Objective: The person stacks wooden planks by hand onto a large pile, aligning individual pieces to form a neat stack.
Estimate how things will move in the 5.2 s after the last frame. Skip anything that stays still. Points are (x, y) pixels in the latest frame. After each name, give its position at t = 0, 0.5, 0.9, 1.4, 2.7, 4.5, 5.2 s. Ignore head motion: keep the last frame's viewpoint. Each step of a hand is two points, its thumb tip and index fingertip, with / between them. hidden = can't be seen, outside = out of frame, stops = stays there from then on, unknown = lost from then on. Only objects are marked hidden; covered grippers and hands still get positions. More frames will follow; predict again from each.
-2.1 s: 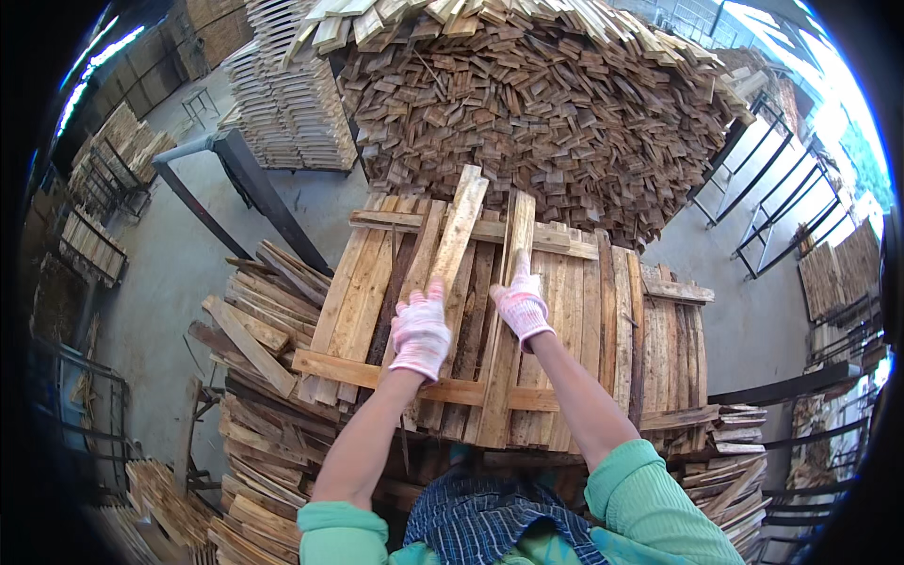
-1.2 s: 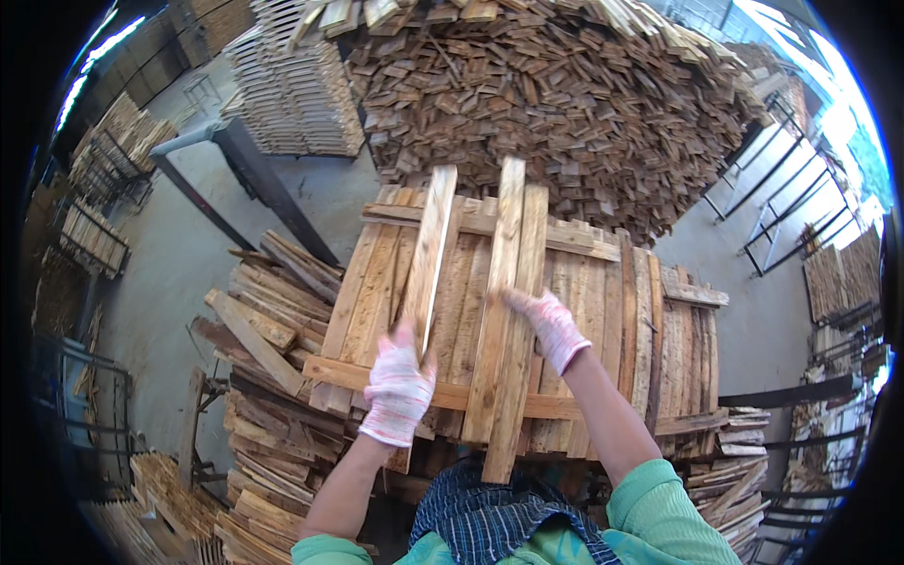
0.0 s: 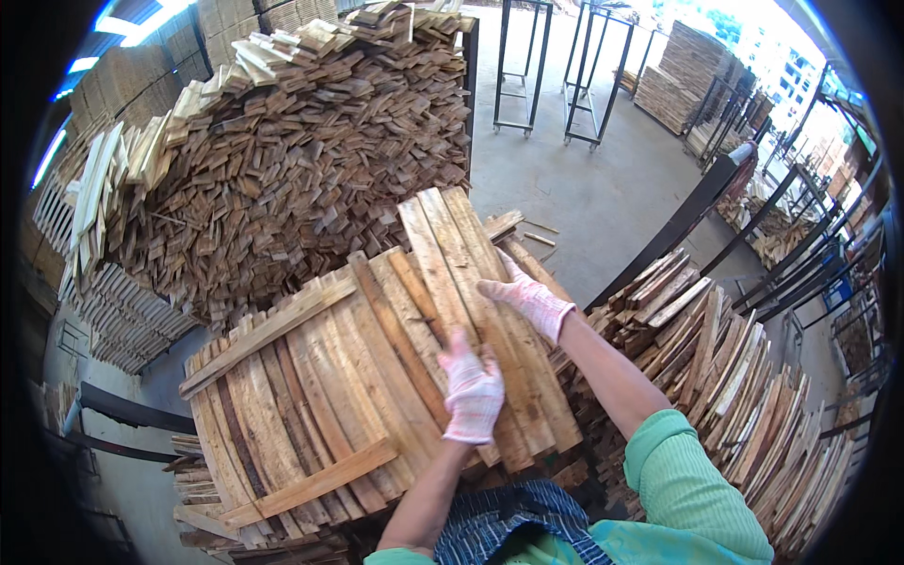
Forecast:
pale wooden plank: (460, 332) (503, 326) (479, 334) (472, 327) stops
light wooden plank: (484, 325) (520, 318) (497, 325) (490, 316) stops
tan wooden plank: (511, 318) (540, 314) (517, 322) (509, 310) stops
bundle of wooden planks: hidden hidden hidden hidden (732, 390) (684, 391) (708, 350)
left hand: (479, 348)/(448, 333) (490, 362)/(472, 332) (253, 451)/(235, 445) (251, 390)/(237, 379) (719, 423)/(708, 389) (669, 396)/(650, 386) (691, 406)/(687, 344)
right hand: (478, 287)/(501, 249) (509, 288)/(514, 264) (495, 293)/(490, 269) (586, 326)/(585, 326) (706, 448)/(692, 463) (686, 438)/(693, 416) (714, 385)/(695, 374)

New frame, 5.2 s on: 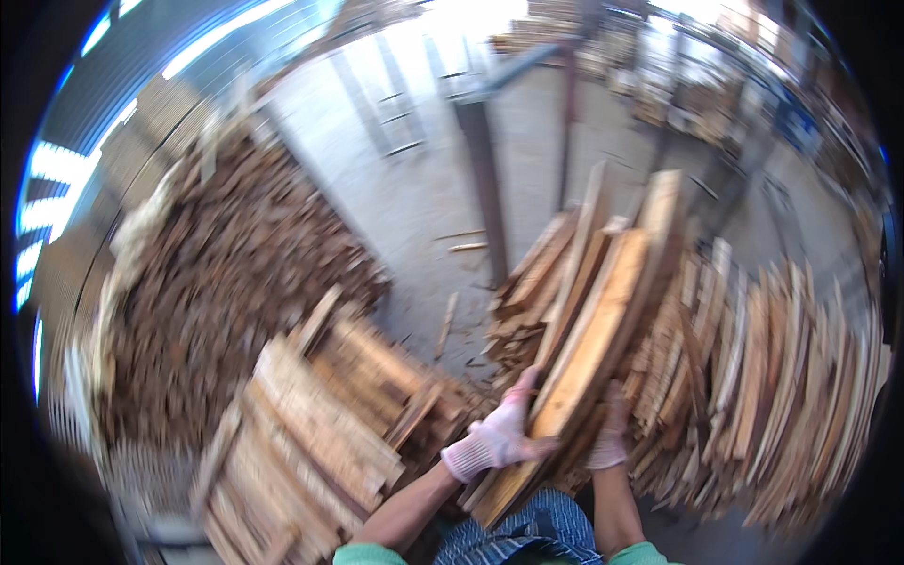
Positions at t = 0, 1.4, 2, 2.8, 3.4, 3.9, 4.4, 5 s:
bundle of wooden planks: (586, 346) (241, 529) (240, 523) (236, 511) (240, 520) (240, 520) (240, 520) hidden
pair of brown planks: hidden (255, 476) (289, 463) (340, 409) (352, 386) stops
pair of pale planks: hidden (246, 543) (243, 544) (261, 509) (202, 533) (243, 540) (214, 523) (236, 506)
olive-brown wooden plank: hidden hidden hidden hidden (253, 512) (253, 520) (240, 508) (383, 349)
left hand: (553, 448)/(529, 366) (246, 539)/(213, 528) (232, 535)/(217, 525) (258, 502)/(224, 491) (198, 526)/(176, 520) (239, 532)/(224, 529) (207, 513)/(193, 509) (233, 499)/(227, 501)
right hand: (609, 390)/(590, 375) (274, 502)/(268, 460) (277, 458)/(272, 417) (316, 406)/(306, 366) (324, 385)/(319, 360) (249, 507)/(254, 477) (247, 502)/(250, 462) (367, 339)/(380, 313)

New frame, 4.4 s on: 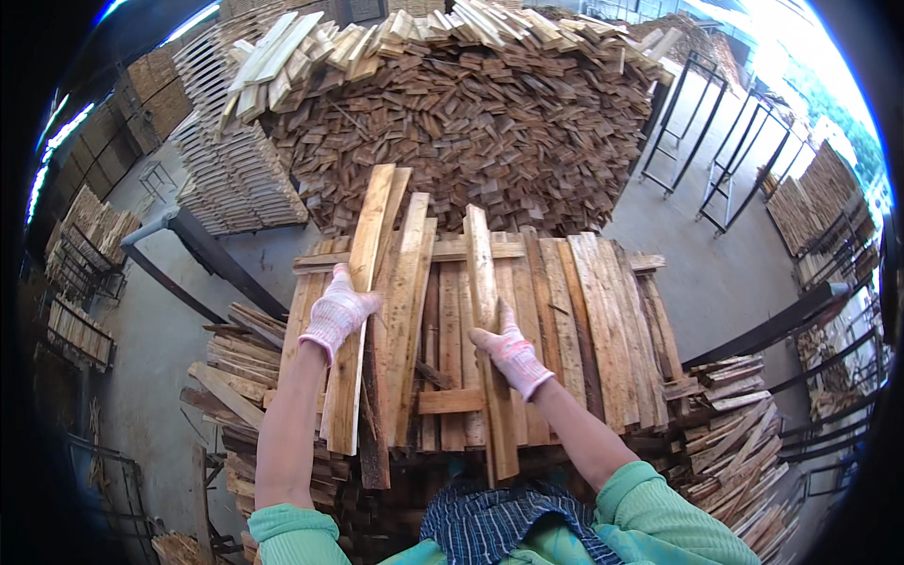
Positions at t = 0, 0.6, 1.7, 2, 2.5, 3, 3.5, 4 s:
pair of pale planks: (357, 304) (418, 315) (405, 296) (390, 312) (402, 325) (383, 324) (348, 305) (330, 312)
olive-brown wooden plank: (489, 339) (670, 331) (663, 327) stops
dark reddish plank: (373, 388) (373, 388) (373, 388) (373, 388) (471, 352) (403, 322) (504, 328) (489, 320)
left hand: (390, 296)/(350, 268) (444, 312)/(415, 302) (443, 404)/(410, 365) (416, 373)/(405, 364) (439, 468)/(445, 462) (394, 327)/(363, 322) (357, 357)/(331, 337) (346, 354)/(316, 320)
right hand: (477, 333)/(508, 300) (658, 312)/(668, 304) (652, 294)/(661, 291) (638, 290)/(649, 286) (456, 348)/(472, 307) (396, 316)/(407, 270) (489, 315)/(504, 274) (470, 318)/(488, 270)

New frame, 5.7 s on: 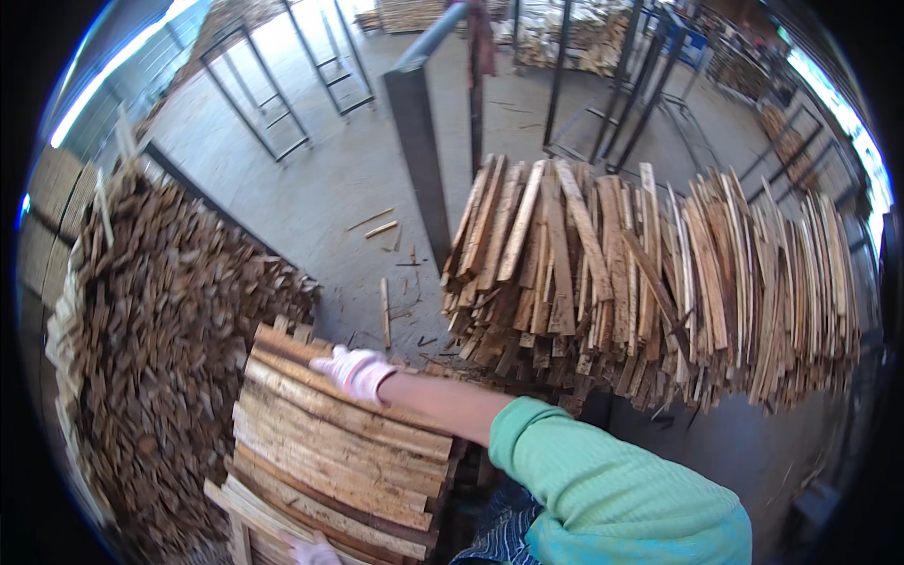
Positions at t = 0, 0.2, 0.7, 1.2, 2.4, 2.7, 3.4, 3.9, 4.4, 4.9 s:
pair of pale planks: (275, 525) (241, 494) hidden hidden (310, 488) outside outside outside outside outside
dark reddish plank: (353, 384) (355, 370) (350, 362) stops
long bark-edged plank: (657, 290) (657, 290) (655, 286) (681, 246) (348, 363) (333, 413) (350, 415) (310, 404) (277, 415) (278, 405)
left hand: (313, 538)/(308, 546) (304, 516)/(297, 521) (307, 494)/(281, 487) (313, 470)/(282, 453) (304, 472)/(265, 464) outside outside outside outside outside
right hand: (329, 374)/(316, 365) (332, 356)/(311, 338) (660, 315)/(676, 302) (678, 240)/(680, 237) (422, 420)/(399, 387) (372, 444)/(353, 420) (329, 437)/(310, 405) (320, 431)/(293, 410) (274, 448)/(259, 452) (273, 445)/(256, 453)

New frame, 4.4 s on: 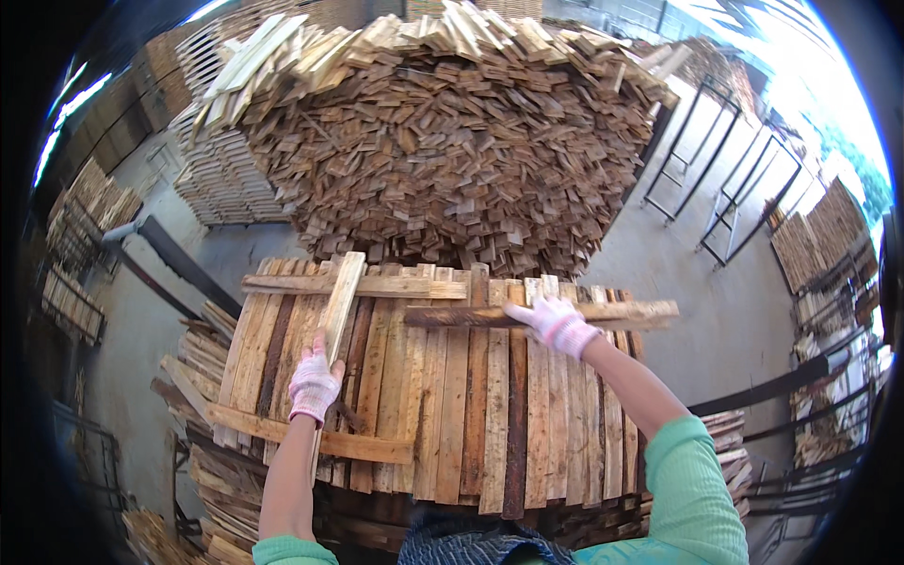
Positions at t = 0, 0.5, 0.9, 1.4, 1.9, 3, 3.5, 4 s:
pair of pale planks: (328, 353) (317, 365) (390, 544) (523, 515) (558, 507) (549, 451) (622, 483) (608, 449)
long bark-edged plank: (537, 315) (536, 310) (530, 303) stops
left hand: (337, 364)/(316, 327) (332, 359)/(317, 355) (374, 542)/(376, 536) (509, 507)/(511, 498) (550, 502)/(555, 492) (492, 473)/(512, 439) (534, 492)/(566, 483) (512, 484)/(533, 455)
right hand: (527, 328)/(510, 309) (521, 323)/(503, 304) (515, 320)/(500, 290) (616, 379)/(631, 353) (614, 375)/(628, 347) (605, 453)/(581, 448) (695, 504)/(707, 493) (655, 469)/(661, 462)

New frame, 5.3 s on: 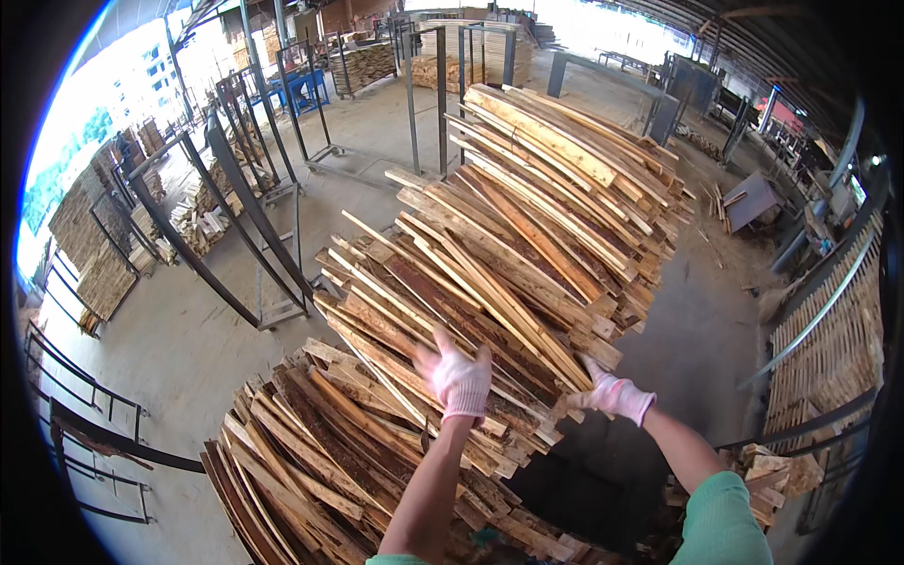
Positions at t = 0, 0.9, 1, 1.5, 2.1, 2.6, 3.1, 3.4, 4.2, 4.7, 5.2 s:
bundle of mixed wooden planks: (501, 311) (465, 309) (465, 309) (451, 306) (426, 374) (430, 483) outside hidden hidden hidden hidden
left hand: (481, 349)/(431, 329) (478, 369)/(480, 364) (500, 379)/(508, 365) (463, 324)/(416, 344) (419, 397)/(393, 404) (457, 543)/(412, 518) unknown
right hand: (569, 403)/(583, 353) (526, 368)/(540, 320) (525, 366)/(544, 326) (518, 389)/(533, 345) (439, 421)/(487, 399) (456, 495)/(452, 488) outside unknown

